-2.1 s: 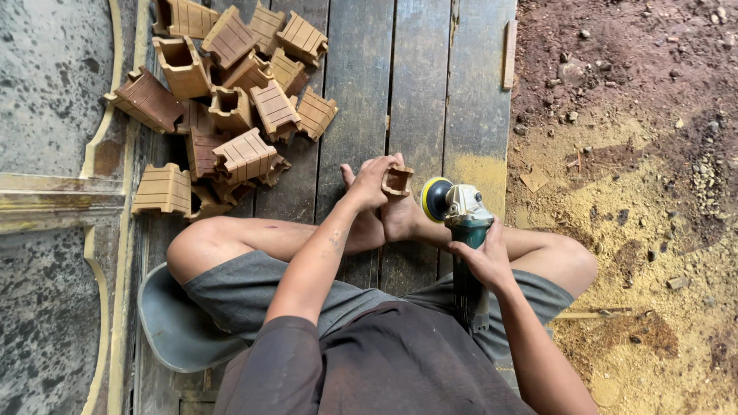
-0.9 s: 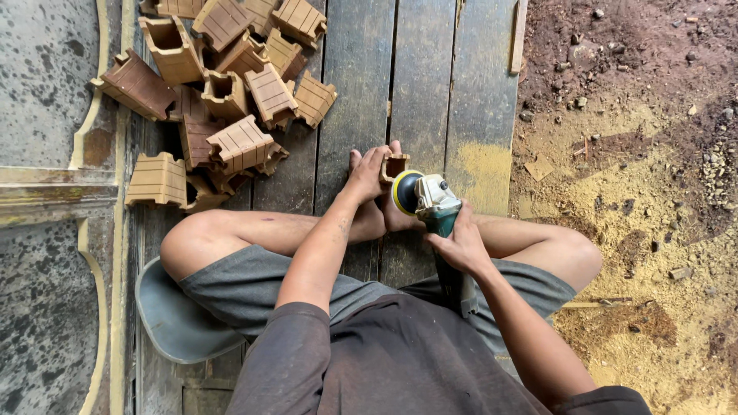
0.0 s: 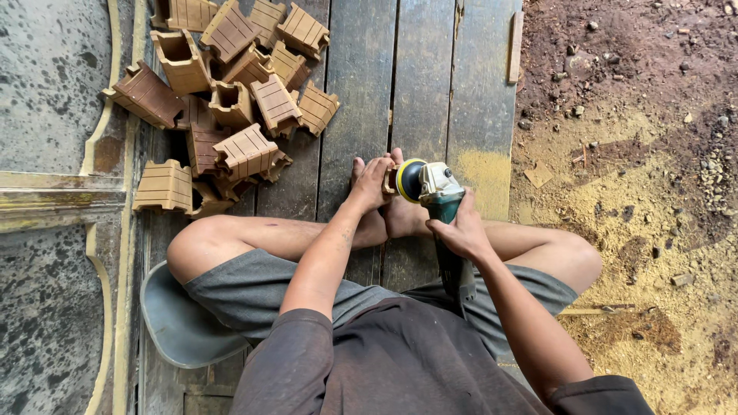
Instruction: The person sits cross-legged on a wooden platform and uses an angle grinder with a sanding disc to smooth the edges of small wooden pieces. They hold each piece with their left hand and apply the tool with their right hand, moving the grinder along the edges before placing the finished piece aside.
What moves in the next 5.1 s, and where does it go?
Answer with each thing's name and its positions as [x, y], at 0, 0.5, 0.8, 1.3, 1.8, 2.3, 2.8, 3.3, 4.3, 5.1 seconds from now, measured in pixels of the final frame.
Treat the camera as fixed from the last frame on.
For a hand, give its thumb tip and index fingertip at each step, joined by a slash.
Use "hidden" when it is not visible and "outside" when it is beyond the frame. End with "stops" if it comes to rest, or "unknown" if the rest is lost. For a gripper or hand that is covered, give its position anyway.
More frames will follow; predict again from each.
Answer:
green angle grinder with yellow sanding disc: [445, 211] [452, 211] [473, 228] [481, 227] [478, 225] [450, 226] [453, 226] [454, 212] [478, 228] [479, 227]
small grooved hollow wooden box: [392, 181] [397, 181] [397, 170] [404, 190] [399, 173] [395, 179] [398, 181] [396, 187] [393, 85] [379, 43]
grooved hollow wooden box: [276, 105] [276, 105] [276, 105] [276, 105] [276, 105] [276, 105] [276, 105] [276, 105] [276, 105] [328, 116]
left hand: [392, 196]/[395, 164] [392, 198]/[396, 165] [400, 186]/[389, 156] [413, 215]/[402, 172] [406, 197]/[396, 157] [397, 196]/[390, 164] [405, 198]/[394, 165] [402, 202]/[394, 170] [402, 75]/[359, 71] [319, 113]/[324, 111]
right hand: [428, 222]/[459, 190] [435, 220]/[467, 191] [454, 232]/[492, 204] [460, 228]/[503, 203] [457, 229]/[498, 202] [433, 239]/[459, 209] [437, 237]/[464, 208] [437, 226]/[467, 195] [460, 231]/[496, 205] [460, 232]/[496, 206]

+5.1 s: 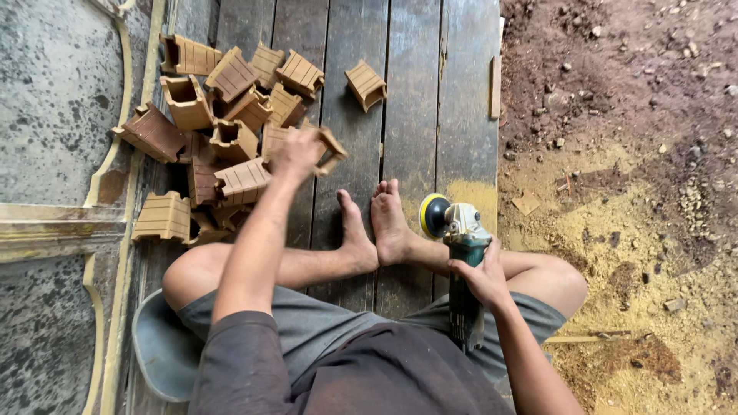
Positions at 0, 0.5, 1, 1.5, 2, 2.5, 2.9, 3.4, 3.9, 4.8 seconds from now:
green angle grinder with yellow sanding disc: [466, 255] [465, 259] [458, 259] [454, 256] [446, 259] [445, 259] [442, 261] [441, 260] [450, 259] [451, 258]
grooved hollow wooden box: [321, 151] [389, 219] [381, 221] [382, 217] [384, 215] [384, 217] stops
left hand: [312, 148]/[317, 147] [382, 219]/[395, 193] [378, 209]/[399, 194] [375, 203]/[389, 194] [403, 195]/[407, 196] [403, 199]/[404, 199] [406, 200]/[406, 199] [407, 200]/[407, 198] [408, 198]/[408, 196] [411, 204]/[412, 203]
right hand: [447, 260]/[482, 234] [446, 263]/[481, 235] [441, 266]/[471, 234] [438, 265]/[468, 233] [431, 273]/[458, 236] [430, 270]/[456, 237] [430, 273]/[455, 241] [428, 274]/[453, 242] [436, 269]/[462, 241] [435, 269]/[463, 243]

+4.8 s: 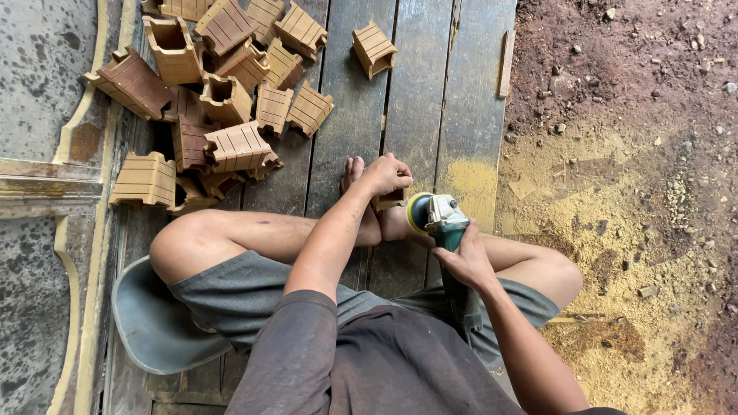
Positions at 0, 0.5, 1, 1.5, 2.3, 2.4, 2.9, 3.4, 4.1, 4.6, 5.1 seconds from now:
green angle grinder with yellow sanding disc: [451, 239] [440, 241] [437, 244] [433, 244] [422, 242] [422, 242] [436, 244] [422, 245] [426, 242] stops
left hand: [412, 181]/[412, 180] [412, 184]/[413, 182] [409, 166]/[406, 169] stops
right hand: [435, 249]/[464, 224] [427, 253]/[453, 227] [424, 257]/[448, 225] [420, 255]/[445, 223] [407, 257]/[431, 224] [408, 257]/[432, 225] [421, 257]/[449, 227] [405, 258]/[431, 225] [409, 256]/[437, 225] [414, 255]/[440, 225] [416, 256]/[438, 226]

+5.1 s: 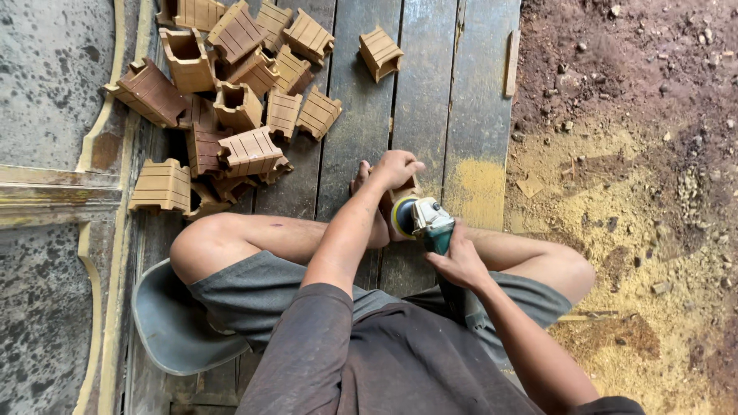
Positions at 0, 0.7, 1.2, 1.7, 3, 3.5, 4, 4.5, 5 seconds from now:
green angle grinder with yellow sanding disc: [439, 240] [461, 243] [466, 238] [463, 240] [453, 239] [453, 240] [452, 239] [455, 239] [460, 239]
left hand: [421, 166]/[418, 170] [381, 177]/[382, 167] [384, 175]/[386, 165] [416, 169]/[415, 173] [421, 172]/[419, 178] stops
right hand: [427, 255]/[449, 225] [446, 254]/[476, 223] [449, 246]/[482, 215] [449, 251]/[478, 219] [440, 249]/[468, 220] [438, 253]/[465, 225] [438, 252]/[464, 224] [440, 250]/[469, 223] [442, 251]/[477, 224]

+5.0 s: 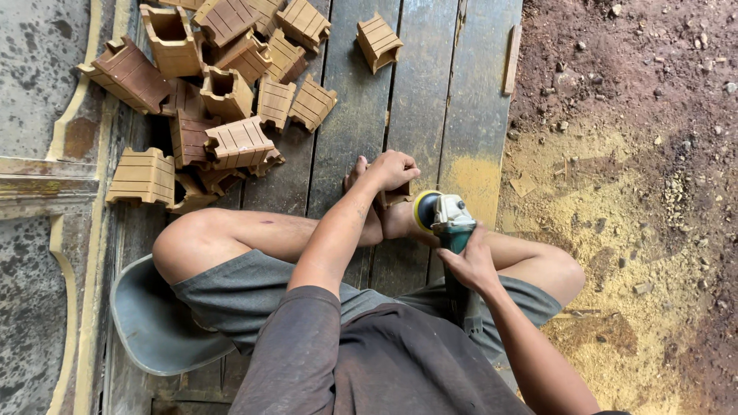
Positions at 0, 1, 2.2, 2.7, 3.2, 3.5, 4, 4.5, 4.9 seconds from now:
green angle grinder with yellow sanding disc: [455, 239] [453, 238] [429, 240] [429, 242] [436, 244] [429, 243] [436, 243] [429, 241] [455, 247]
left hand: [419, 172]/[416, 175] [418, 172]/[417, 176] [416, 162]/[413, 168] [418, 164]/[413, 168] [418, 164]/[414, 169] [418, 163]/[413, 168] [418, 164]/[414, 169] [418, 165]/[414, 168] [399, 167]/[404, 169]
right hand: [437, 251]/[472, 223] [436, 247]/[466, 218] [415, 255]/[440, 222] [412, 256]/[440, 224] [421, 256]/[450, 225] [414, 257]/[441, 226] [422, 255]/[452, 225] [413, 257]/[440, 225] [436, 257]/[470, 228]

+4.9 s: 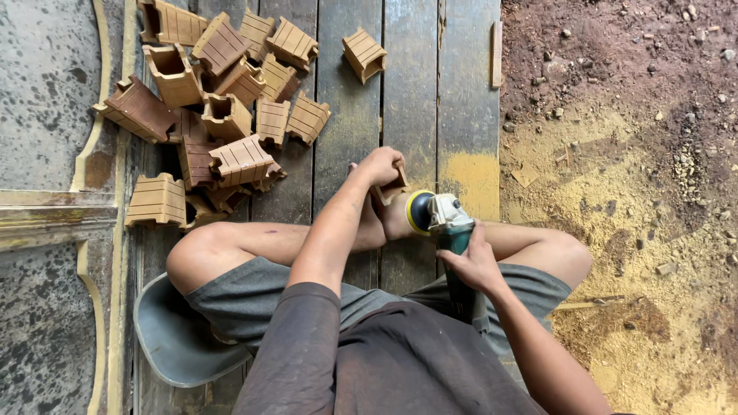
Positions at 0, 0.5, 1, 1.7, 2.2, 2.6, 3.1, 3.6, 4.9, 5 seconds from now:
green angle grinder with yellow sanding disc: [455, 240] [459, 236] [455, 235] [446, 229] [444, 231] [444, 230] [446, 229] [444, 227] [431, 238] [431, 238]
left hand: [395, 169]/[400, 171] [366, 182]/[363, 178] [402, 171]/[404, 173] [402, 167]/[402, 169] [405, 167]/[404, 170] [408, 167]/[405, 170] [407, 166]/[405, 170] stops
right hand: [438, 251]/[470, 220] [441, 248]/[473, 218] [440, 246]/[470, 217] [430, 241]/[457, 208] [429, 241]/[455, 210] [431, 240]/[456, 213] [431, 241]/[455, 213] [429, 238]/[456, 210] [417, 253]/[442, 219] [418, 253]/[442, 220]

